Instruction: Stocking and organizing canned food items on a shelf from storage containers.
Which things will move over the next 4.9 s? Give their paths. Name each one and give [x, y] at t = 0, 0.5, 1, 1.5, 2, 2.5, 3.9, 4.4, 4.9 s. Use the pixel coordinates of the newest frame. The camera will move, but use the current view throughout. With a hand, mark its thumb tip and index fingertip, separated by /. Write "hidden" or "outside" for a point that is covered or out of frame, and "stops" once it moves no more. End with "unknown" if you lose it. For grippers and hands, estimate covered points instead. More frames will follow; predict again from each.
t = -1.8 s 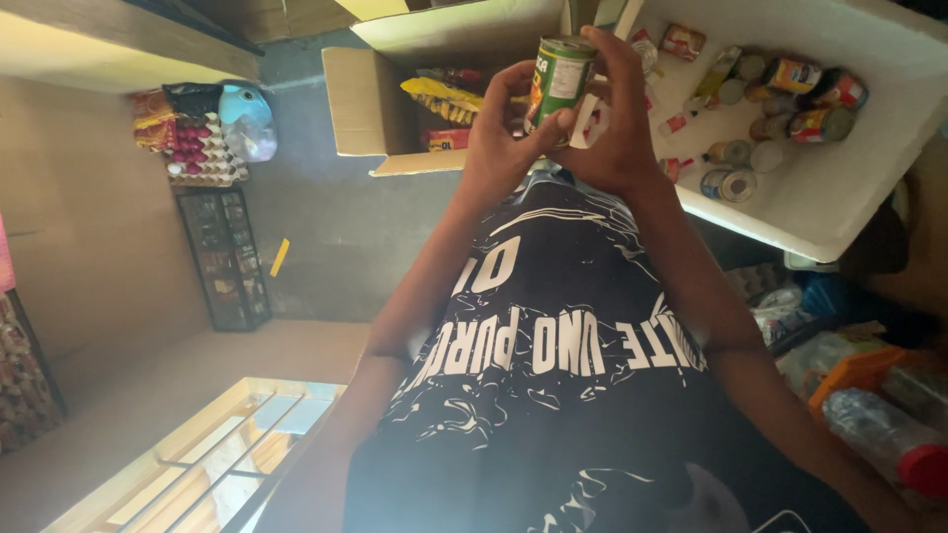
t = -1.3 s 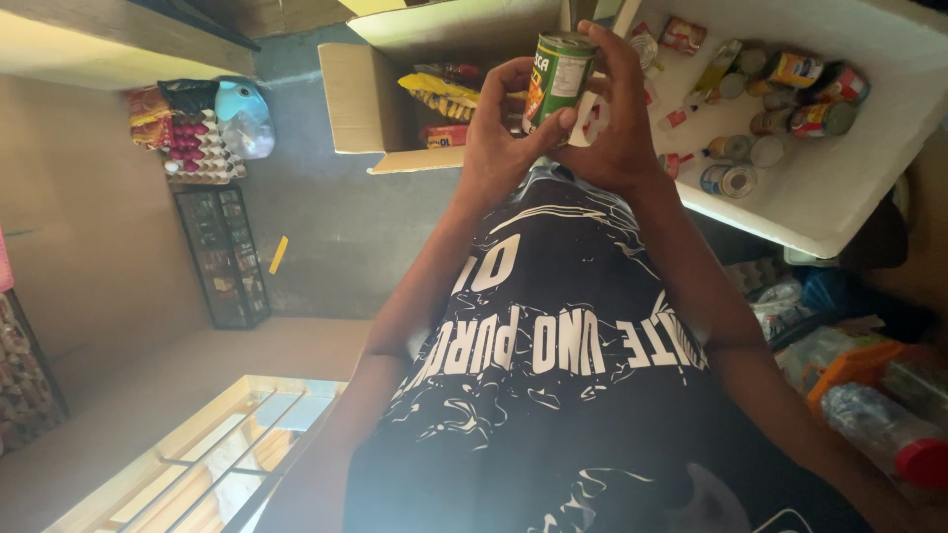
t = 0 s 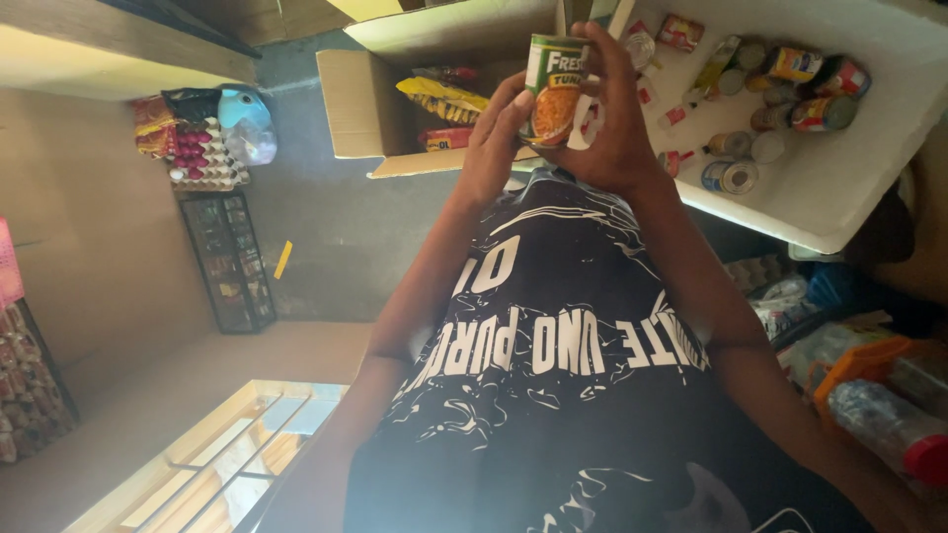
green Fresca tuna can: [554, 90] [549, 88] [506, 81] [459, 23] outside outside hidden hidden hidden
left hand: [522, 98]/[541, 75] [570, 134]/[545, 69] [533, 124]/[512, 68] [468, 67]/outside outside outside outside outside outside
right hand: [535, 148]/[588, 40] [538, 130]/[583, 48] [508, 148]/[539, 34] [450, 72]/outside outside outside outside unknown

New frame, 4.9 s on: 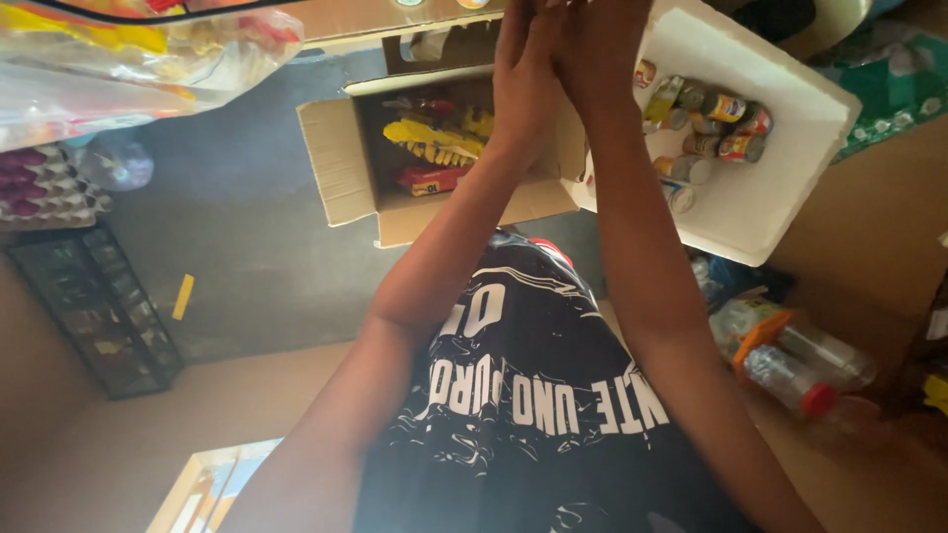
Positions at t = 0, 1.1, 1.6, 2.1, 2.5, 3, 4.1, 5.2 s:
red and yellow Lucky 7 can: [672, 126] [672, 126] [672, 126] [678, 129] [689, 154] [601, 240] [523, 275] [524, 267]
left hand: [549, 24]/outside [609, 196]/[611, 183] [686, 155]/[676, 150] [695, 131]/[686, 119] [696, 162]/[690, 142] [623, 295]/[621, 246] [532, 326]/[514, 277] [502, 294]/[519, 276]

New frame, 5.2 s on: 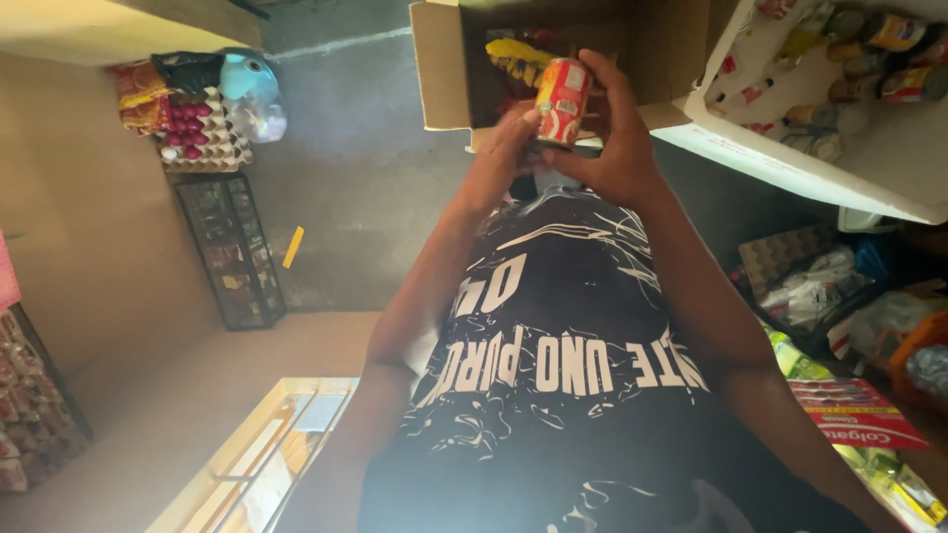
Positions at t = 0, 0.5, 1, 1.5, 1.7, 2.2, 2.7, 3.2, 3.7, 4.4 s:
red and yellow Lucky 7 can: [561, 102] [537, 126] [536, 129] [535, 124] [542, 123] [547, 125] [542, 118] [548, 119] [545, 123] [559, 121]
left hand: [523, 109]/[553, 109] [522, 125]/[548, 115] [547, 141]/[528, 102] [537, 140]/[531, 95] [559, 160]/[525, 91] [541, 133]/[538, 87] [510, 111]/[550, 102] [531, 117]/[536, 84] [525, 116]/[551, 116] [568, 162]/[546, 88]
right hand: [546, 158]/[586, 53] [528, 178]/[564, 74] [529, 167]/[551, 86] [525, 161]/[551, 86] [531, 151]/[564, 90] [537, 161]/[581, 78] [531, 171]/[580, 83] [541, 161]/[582, 80] [529, 175]/[578, 75] [544, 147]/[587, 96]

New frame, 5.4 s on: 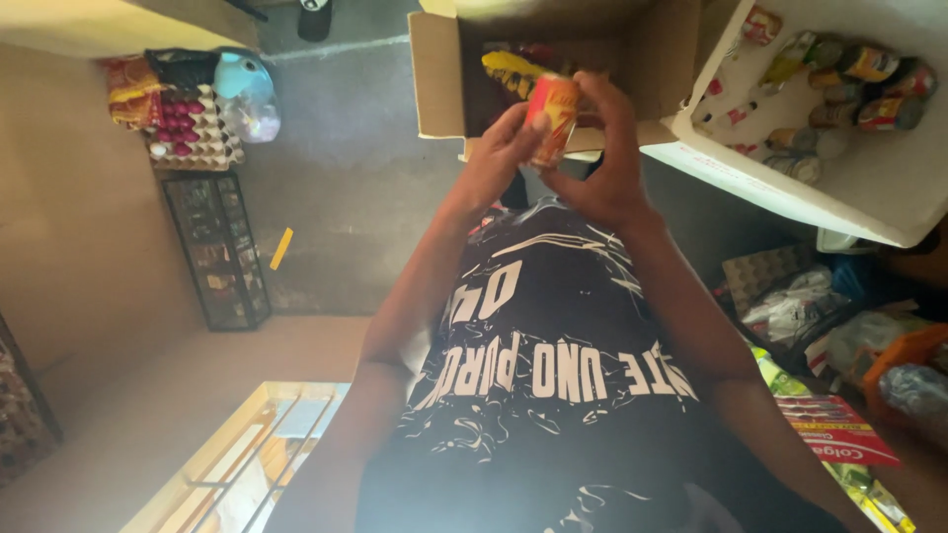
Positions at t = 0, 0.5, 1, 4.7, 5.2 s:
red and yellow Lucky 7 can: [550, 121] [539, 105] [503, 84] hidden hidden
left hand: [537, 121]/[550, 110] [554, 147]/[532, 76] [522, 108]/[496, 53] outside outside
right hand: [538, 164]/[586, 83] [528, 148]/[567, 68] [507, 114]/[517, 50] unknown

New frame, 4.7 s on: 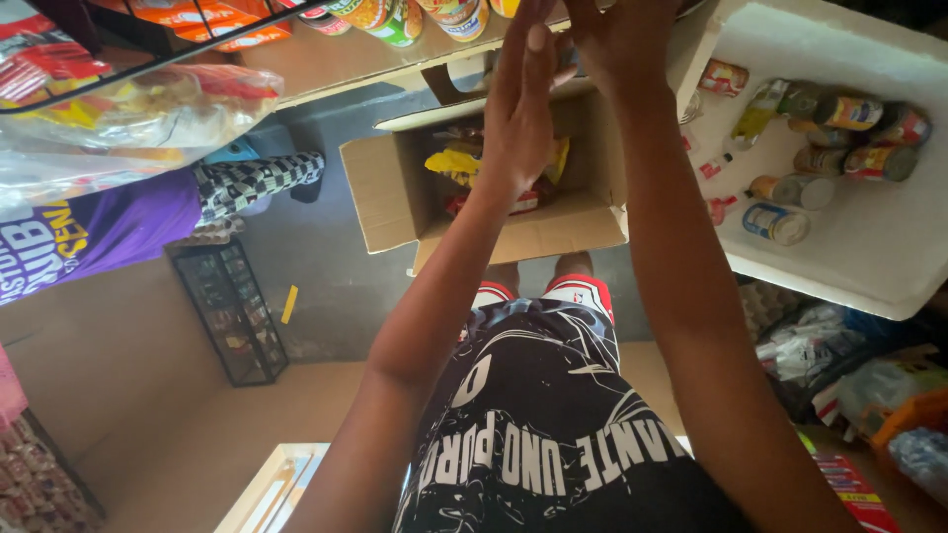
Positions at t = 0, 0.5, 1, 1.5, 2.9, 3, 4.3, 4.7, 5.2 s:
yellow Argentina meat can: [773, 190] [773, 190] [773, 190] [752, 207] [602, 256] [580, 256] [564, 250] [563, 251] [550, 252]
left hand: [532, 42]/outside [528, 56]/[533, 3] [697, 169]/[699, 147] [783, 192]/[767, 182] [645, 306]/[650, 256] [610, 314]/[612, 263] [552, 293]/[571, 283] [564, 337]/[550, 285] [510, 290]/[529, 259]

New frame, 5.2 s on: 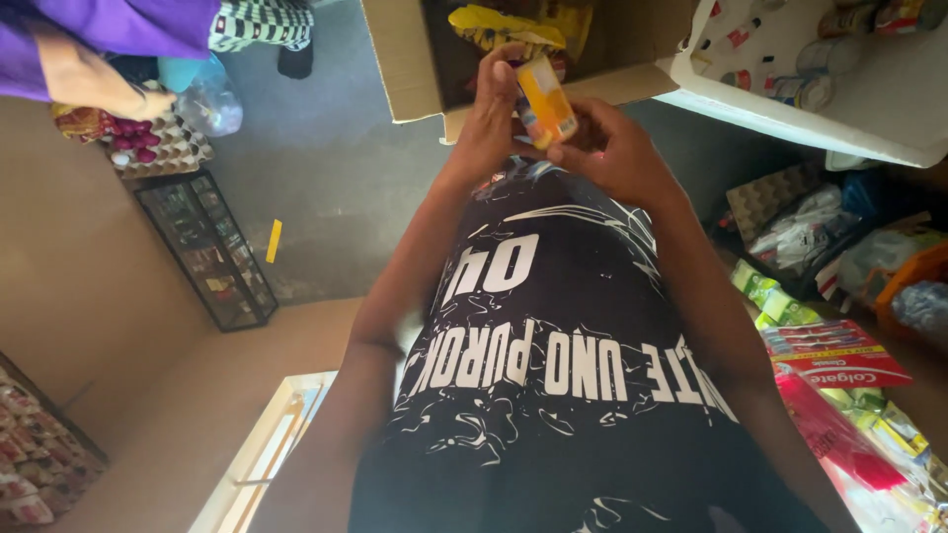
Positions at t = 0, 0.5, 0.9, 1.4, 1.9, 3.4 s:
yellow Argentina meat can: [544, 102] [566, 88] [572, 85] stops
left hand: [500, 71]/[524, 50] [525, 67]/[554, 89] [554, 75]/[554, 69] [556, 69]/[556, 55] [552, 69]/[560, 56] [583, 124]/[566, 42]
right hand: [554, 152]/[564, 105] [583, 118]/[591, 75] [591, 117]/[599, 75] [595, 119]/[599, 81] [616, 109]/[584, 101] [563, 139]/[576, 87]

